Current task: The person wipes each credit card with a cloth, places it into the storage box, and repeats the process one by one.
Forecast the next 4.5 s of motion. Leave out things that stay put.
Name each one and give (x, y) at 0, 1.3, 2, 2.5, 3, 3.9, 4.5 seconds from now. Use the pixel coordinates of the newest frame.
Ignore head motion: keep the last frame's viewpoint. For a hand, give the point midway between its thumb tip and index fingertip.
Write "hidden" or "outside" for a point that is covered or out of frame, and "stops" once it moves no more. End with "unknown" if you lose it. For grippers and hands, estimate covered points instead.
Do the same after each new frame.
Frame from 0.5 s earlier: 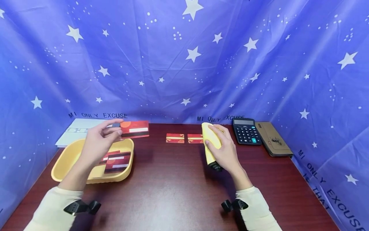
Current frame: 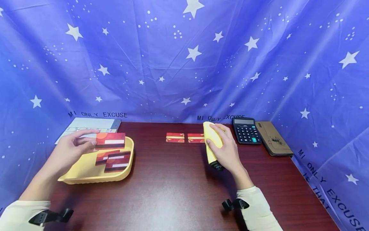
red credit card: (110, 141) (112, 155) stops
left hand: (99, 138) (89, 157) (144, 137) (162, 131) (170, 133) (173, 138) (172, 138)

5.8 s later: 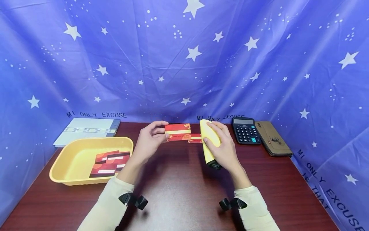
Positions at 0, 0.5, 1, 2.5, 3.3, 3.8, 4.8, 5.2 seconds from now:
folded yellow cloth: hidden (207, 143) (201, 144) (186, 147) (192, 147) (201, 143) (206, 141) (206, 141)

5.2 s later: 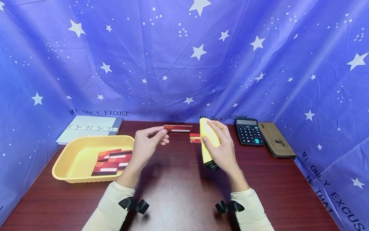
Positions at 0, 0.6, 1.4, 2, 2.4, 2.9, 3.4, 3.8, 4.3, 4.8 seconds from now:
folded yellow cloth: (209, 141) (208, 141) (206, 142) (202, 144) (199, 146) (196, 147) (191, 150) (191, 150) (200, 145) (205, 143)
red credit card: (178, 129) (178, 131) (177, 131) (180, 134) (181, 134) (181, 136) (178, 135) (178, 136) (183, 137) (183, 135)
left hand: (169, 130) (169, 132) (168, 128) (173, 132) (175, 132) (179, 134) (181, 135) (181, 135) (179, 134) (175, 132)
right hand: (207, 131) (206, 131) (204, 132) (200, 134) (196, 136) (193, 137) (187, 141) (187, 141) (197, 135) (203, 133)

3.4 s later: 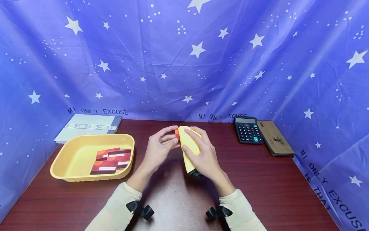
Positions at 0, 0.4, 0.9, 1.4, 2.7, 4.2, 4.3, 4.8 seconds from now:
folded yellow cloth: (190, 149) (190, 149) (199, 144) (204, 142) (205, 142) (204, 143) (204, 143) (211, 140)
red credit card: (177, 134) (177, 134) (182, 136) (182, 133) (117, 136) (116, 147) (115, 147) (120, 152)
left hand: (180, 134) (180, 134) (178, 133) (174, 131) (105, 133) (106, 143) (105, 143) (114, 138)
right hand: (186, 139) (186, 139) (196, 134) (202, 132) (203, 132) (202, 133) (202, 133) (208, 130)

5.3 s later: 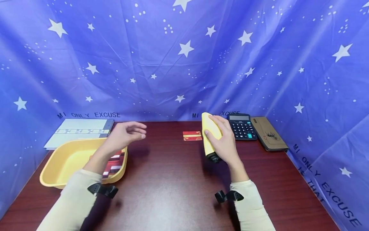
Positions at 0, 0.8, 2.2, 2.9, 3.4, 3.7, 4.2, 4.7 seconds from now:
folded yellow cloth: (212, 135) (219, 133) (222, 132) (221, 132) (218, 133) (216, 134) (210, 136) (196, 139)
red credit card: (192, 136) (192, 136) (194, 134) (193, 134) (189, 132) (180, 127) (167, 127) (165, 127)
left hand: (148, 132) (182, 130) (190, 136) (189, 135) (184, 131) (176, 127) (164, 127) (162, 129)
right hand: (210, 124) (218, 122) (221, 121) (221, 121) (217, 122) (215, 123) (208, 125) (195, 129)

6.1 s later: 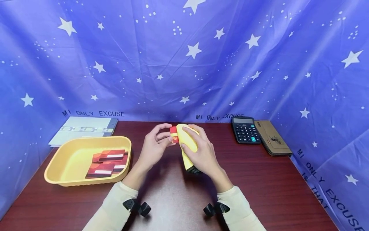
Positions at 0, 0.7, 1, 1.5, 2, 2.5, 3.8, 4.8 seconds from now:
folded yellow cloth: (188, 146) (187, 147) (197, 144) (206, 141) (206, 142) (207, 143) (206, 142) (198, 143)
left hand: (174, 132) (176, 133) (174, 132) (171, 131) (172, 134) (170, 134) (163, 128) (168, 130)
right hand: (184, 137) (185, 138) (194, 134) (204, 131) (205, 132) (205, 132) (204, 132) (195, 133)

